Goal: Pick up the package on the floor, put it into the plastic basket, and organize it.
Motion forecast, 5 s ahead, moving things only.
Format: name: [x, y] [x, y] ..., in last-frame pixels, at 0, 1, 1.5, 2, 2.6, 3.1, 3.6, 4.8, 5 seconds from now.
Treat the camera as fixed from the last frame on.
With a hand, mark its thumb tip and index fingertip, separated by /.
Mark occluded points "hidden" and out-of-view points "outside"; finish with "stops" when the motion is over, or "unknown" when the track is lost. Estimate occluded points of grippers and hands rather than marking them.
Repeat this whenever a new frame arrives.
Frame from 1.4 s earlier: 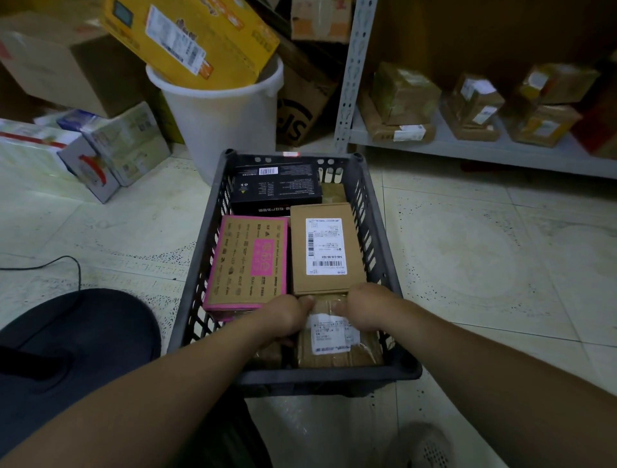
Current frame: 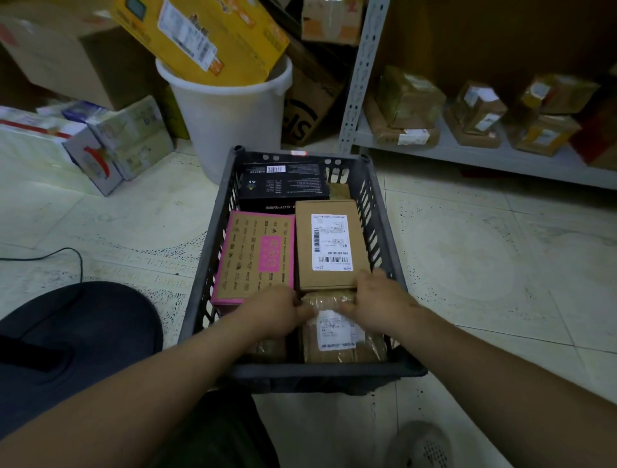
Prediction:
pink-edged cardboard box: [255, 259] [255, 259] [255, 259] [255, 259] [256, 257] [255, 259] [254, 280] [259, 305] [260, 303]
left hand: [317, 304]/[302, 316] [287, 234]/[271, 210] [278, 190]/[259, 174] [280, 211]/[261, 192] [271, 274]/[258, 241] [274, 308]/[266, 252] [267, 322]/[268, 271] [269, 275]/[262, 242] [278, 259]/[269, 235]
right hand: [332, 302]/[352, 277] [311, 242]/[323, 222] [304, 191]/[315, 174] [294, 214]/[305, 184] [271, 286]/[276, 248] [275, 313]/[284, 255] [279, 326]/[280, 276] [278, 265]/[280, 243] [289, 251]/[296, 226]

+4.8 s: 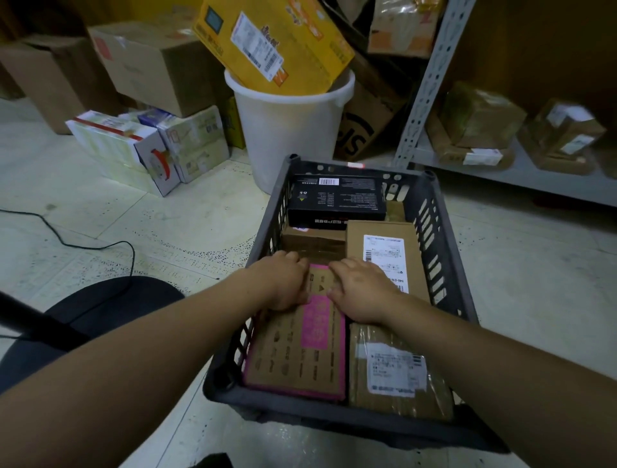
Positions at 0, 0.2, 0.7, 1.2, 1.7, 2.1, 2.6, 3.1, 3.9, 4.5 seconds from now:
left hand: [313, 294]/[308, 257] [325, 278]/[317, 251] [355, 262]/[342, 258] [331, 260]/[319, 267] [319, 219]/[314, 186] [312, 220]/[310, 194] [321, 295]/[314, 264] [343, 353]/[343, 284] [324, 348]/[319, 282] [337, 319]/[328, 273]
right hand: [324, 285]/[327, 260] [338, 271]/[347, 244] [371, 257]/[386, 232] [361, 262]/[375, 235] [356, 212]/[369, 193] [360, 220]/[368, 191] [352, 302]/[361, 278] [381, 331]/[392, 343] [374, 355]/[383, 319] [368, 329]/[385, 310]

